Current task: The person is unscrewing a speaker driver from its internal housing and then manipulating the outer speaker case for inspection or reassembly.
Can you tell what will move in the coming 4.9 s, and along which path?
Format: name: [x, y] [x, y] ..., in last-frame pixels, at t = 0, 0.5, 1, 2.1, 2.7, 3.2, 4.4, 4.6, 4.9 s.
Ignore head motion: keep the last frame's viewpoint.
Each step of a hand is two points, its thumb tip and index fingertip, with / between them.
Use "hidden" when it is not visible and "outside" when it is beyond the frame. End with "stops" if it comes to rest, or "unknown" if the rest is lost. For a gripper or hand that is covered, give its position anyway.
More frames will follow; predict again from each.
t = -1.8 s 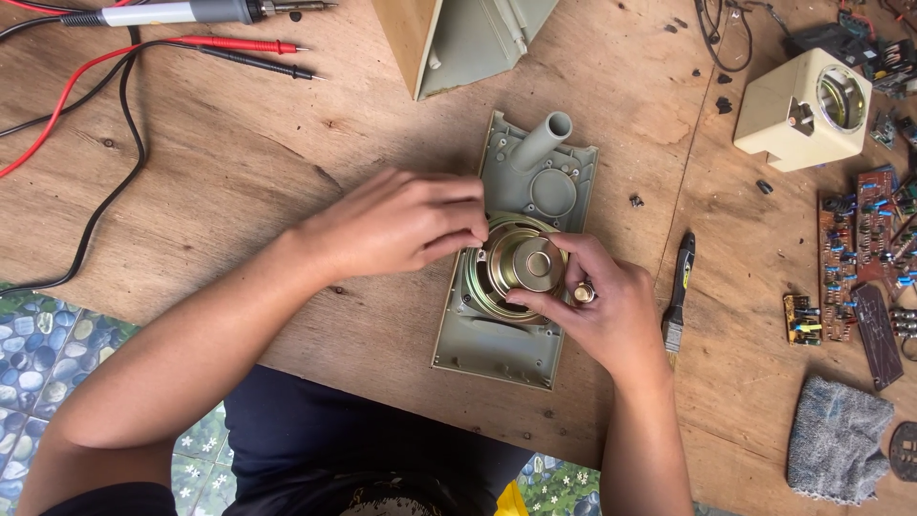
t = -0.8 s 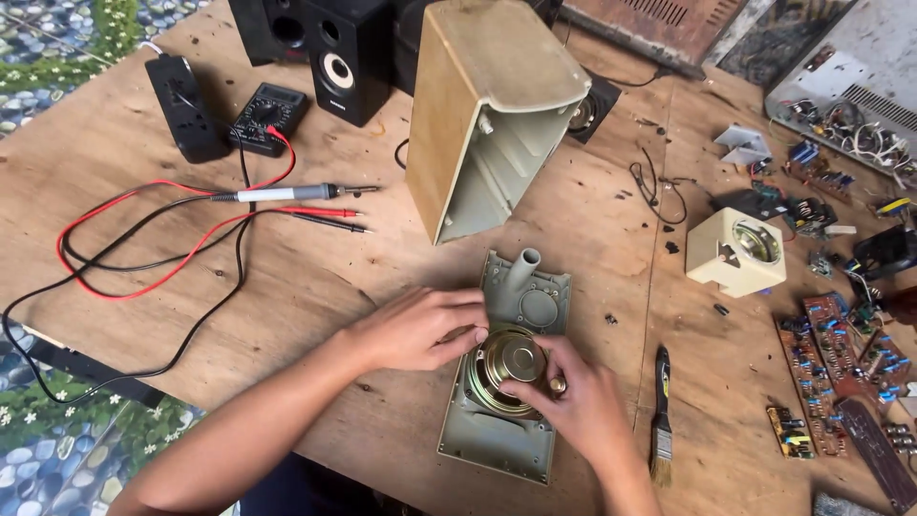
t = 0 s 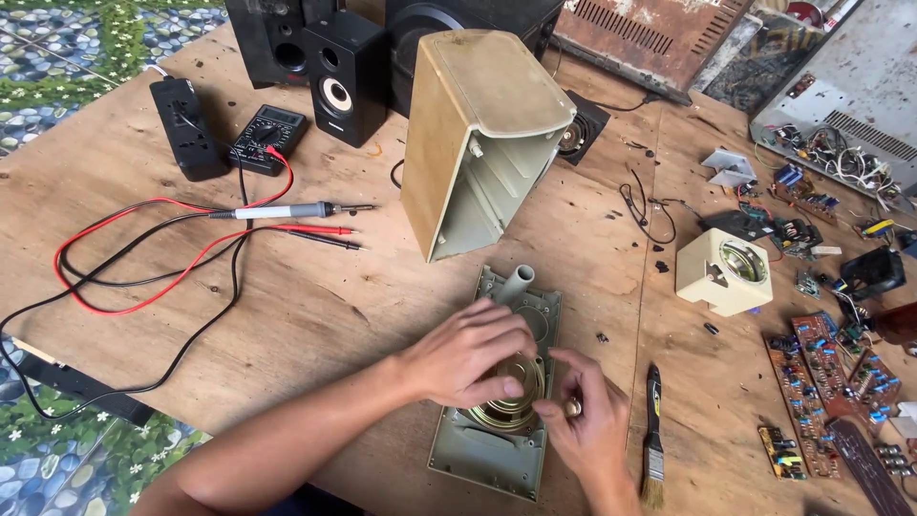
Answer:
clear-handled screwdriver: [572, 407] [568, 408] [575, 417] [579, 417] [590, 416] [602, 434] [569, 390] [578, 392] [587, 389]
left hand: [521, 390]/[525, 358] [523, 413]/[542, 367] [518, 417]/[553, 365] [520, 417]/[552, 365] [520, 423]/[550, 365] [520, 437]/[552, 366] [535, 415]/[544, 374] [537, 418]/[550, 366] [532, 427]/[560, 355]
right hand: [540, 405]/[554, 357] [538, 377]/[550, 358] [553, 373]/[555, 353] [554, 371]/[556, 354] [558, 373]/[564, 375] [617, 428]/[604, 391] [546, 392]/[560, 372] [555, 394]/[569, 374] [566, 389]/[580, 375]

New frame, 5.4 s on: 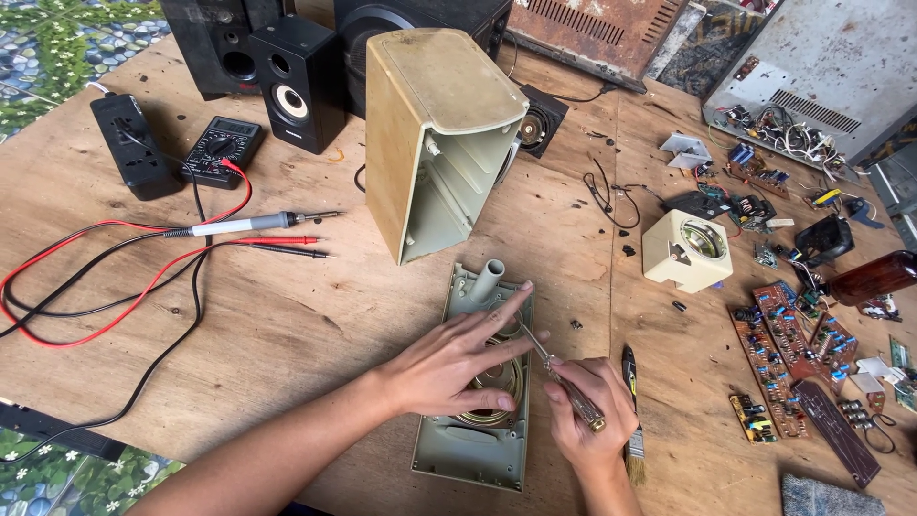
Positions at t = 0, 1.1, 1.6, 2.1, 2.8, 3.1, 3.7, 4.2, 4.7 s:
speaker front panel with metal driver: [479, 376] [480, 377] [480, 377] [479, 376] [482, 379] [483, 379] [485, 367] [485, 367] [497, 371]
clear-handled screwdriver: [562, 376] [541, 395] [544, 391] [540, 373] [307, 351] [307, 351] [444, 319] [608, 329] [578, 337]
left hand: [515, 410]/[544, 337] [515, 397]/[527, 333] [514, 402]/[529, 328] [514, 404]/[536, 321] [507, 367]/[531, 344] [514, 364]/[526, 324] [431, 348]/[434, 332] [509, 414]/[502, 337] [512, 417]/[507, 358]
right hand: [551, 385]/[559, 366] [540, 412]/[542, 378] [537, 413]/[546, 375] [540, 407]/[558, 367] [539, 411]/[551, 370] [552, 401]/[561, 363] [541, 402]/[554, 342] [639, 345]/[655, 347] [559, 331]/[564, 340]

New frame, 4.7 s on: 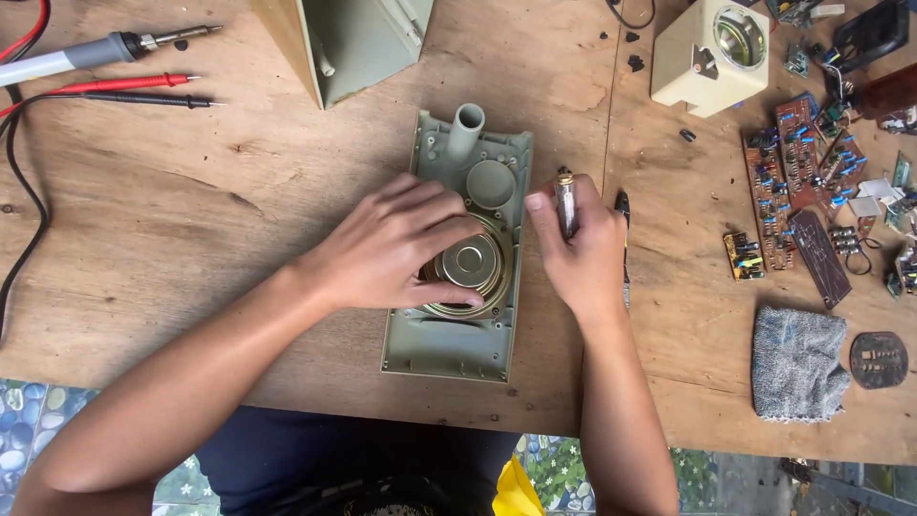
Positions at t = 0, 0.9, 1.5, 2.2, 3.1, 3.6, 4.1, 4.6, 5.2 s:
speaker front panel with metal driver: [461, 251] [529, 174] [552, 195] [554, 210] [521, 158] [513, 161] [518, 152] [495, 141] [378, 102]
large beige speaker case: [348, 40] [348, 40] [348, 40] [363, 10] [412, 102] [432, 70] [430, 42] [457, 21] [429, 5]
clear-handled screwdriver: [566, 205] hidden hidden hidden [555, 246] stops
left hand: [481, 305]/[473, 234] [468, 254]/[472, 177] [474, 273]/[488, 208] [354, 6]/outside [324, 207]/[227, 12] [301, 82]/[352, 20] [308, 92]/[361, 24] [420, 268]/[294, 17] [292, 118]/[324, 36]
right hand: [540, 191]/[545, 200] [565, 197]/[551, 189] [499, 320]/[514, 186] [469, 326]/[544, 191] [420, 271]/[568, 169] [403, 250]/[550, 150] [393, 224]/[550, 151] [399, 226]/[554, 150] [411, 235]/[456, 177]

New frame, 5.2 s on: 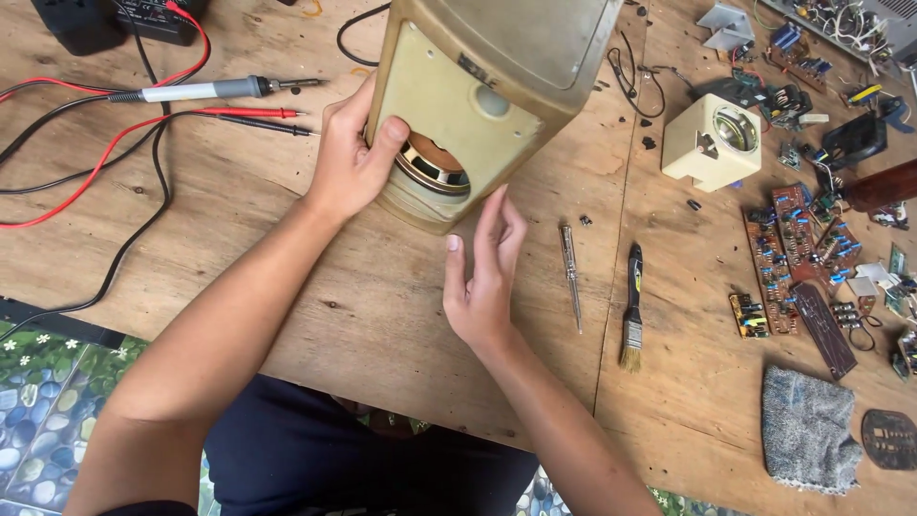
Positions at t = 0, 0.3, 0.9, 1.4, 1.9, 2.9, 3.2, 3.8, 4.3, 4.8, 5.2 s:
speaker front panel with metal driver: [451, 129] [388, 107] [350, 114] [330, 104] [320, 85] [320, 91] [327, 96] [296, 60] [272, 70] [275, 67] [278, 64]
large beige speaker case: [502, 64] [466, 69] [452, 103] [427, 110] [428, 112] [434, 119] [432, 118] [418, 91] [382, 72] [384, 88] [382, 92]
clear-handled screwdriver: [572, 272] [572, 272] [572, 272] [538, 276] [558, 230] [512, 244] [478, 237] [470, 233] [478, 238] [475, 233] [471, 235]
left hand: [399, 124]/[420, 82] [350, 80]/[381, 66] [324, 59]/[333, 30] [393, 161]/[393, 80] [332, 122]/[358, 68] [367, 134]/[371, 122] [376, 132]/[372, 125] [353, 119]/[371, 84] [322, 125]/[346, 101] [287, 125]/[314, 98] [331, 131]/[354, 103]
right hand: [457, 238]/[501, 192] [378, 290]/[435, 212] [506, 248]/[500, 250] [551, 247]/[561, 192] [590, 232]/[599, 235] [525, 261]/[540, 239] [492, 258]/[494, 241] [496, 248]/[488, 244] [489, 271]/[511, 230] [500, 256]/[508, 239] [496, 265]/[503, 242]

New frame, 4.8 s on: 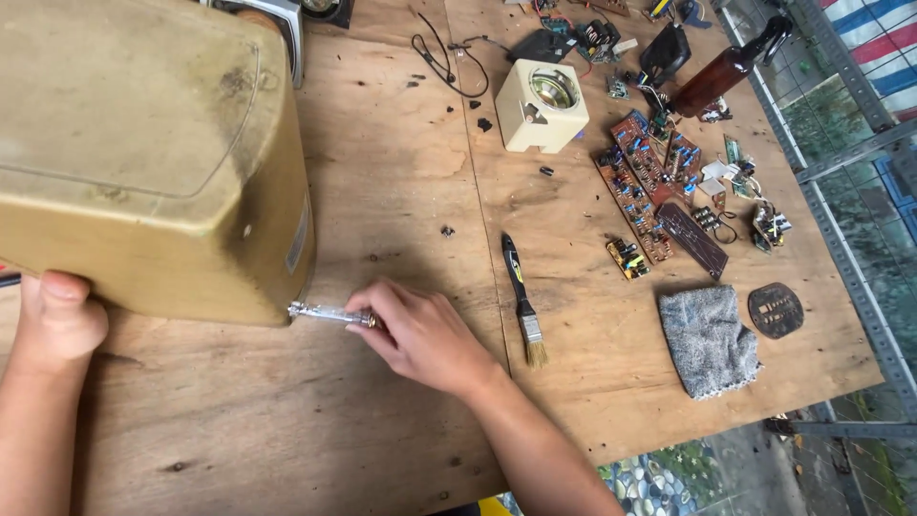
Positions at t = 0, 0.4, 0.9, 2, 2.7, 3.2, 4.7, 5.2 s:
large beige speaker case: [158, 172] [155, 179] [137, 197] [123, 204] [156, 218] [165, 217] [186, 211] [193, 210]
clear-handled screwdriver: [322, 312] [322, 312] [319, 318] [395, 253] [347, 262] [356, 263] stops
left hand: [39, 265]/[74, 211] [108, 249]/[134, 197] [77, 269]/[101, 198] [46, 270]/[95, 201] [59, 273]/[112, 205] [63, 278]/[122, 208] [66, 279]/[122, 215] [72, 280]/[126, 214]
right hand: [356, 331]/[359, 309] [360, 336]/[357, 311] [366, 325]/[368, 317] [433, 268]/[433, 259] [379, 271]/[372, 269] [381, 282]/[383, 265] [382, 282]/[384, 271] [380, 290]/[394, 258]

